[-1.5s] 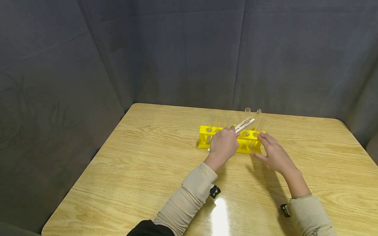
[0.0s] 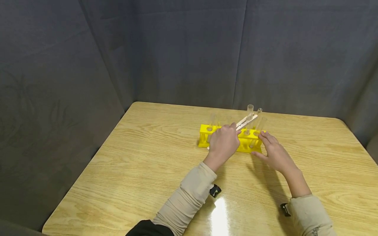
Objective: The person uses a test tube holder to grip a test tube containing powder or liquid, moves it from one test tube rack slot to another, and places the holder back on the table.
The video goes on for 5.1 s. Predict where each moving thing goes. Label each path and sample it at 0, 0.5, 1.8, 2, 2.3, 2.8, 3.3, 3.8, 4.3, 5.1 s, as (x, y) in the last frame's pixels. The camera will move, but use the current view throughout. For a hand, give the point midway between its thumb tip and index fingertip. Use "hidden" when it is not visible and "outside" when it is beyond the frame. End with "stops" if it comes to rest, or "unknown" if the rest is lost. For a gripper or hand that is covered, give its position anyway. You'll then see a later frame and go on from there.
clear glass test tube: (249, 120) (249, 120) (245, 118) (245, 118) (244, 118) (243, 118) stops

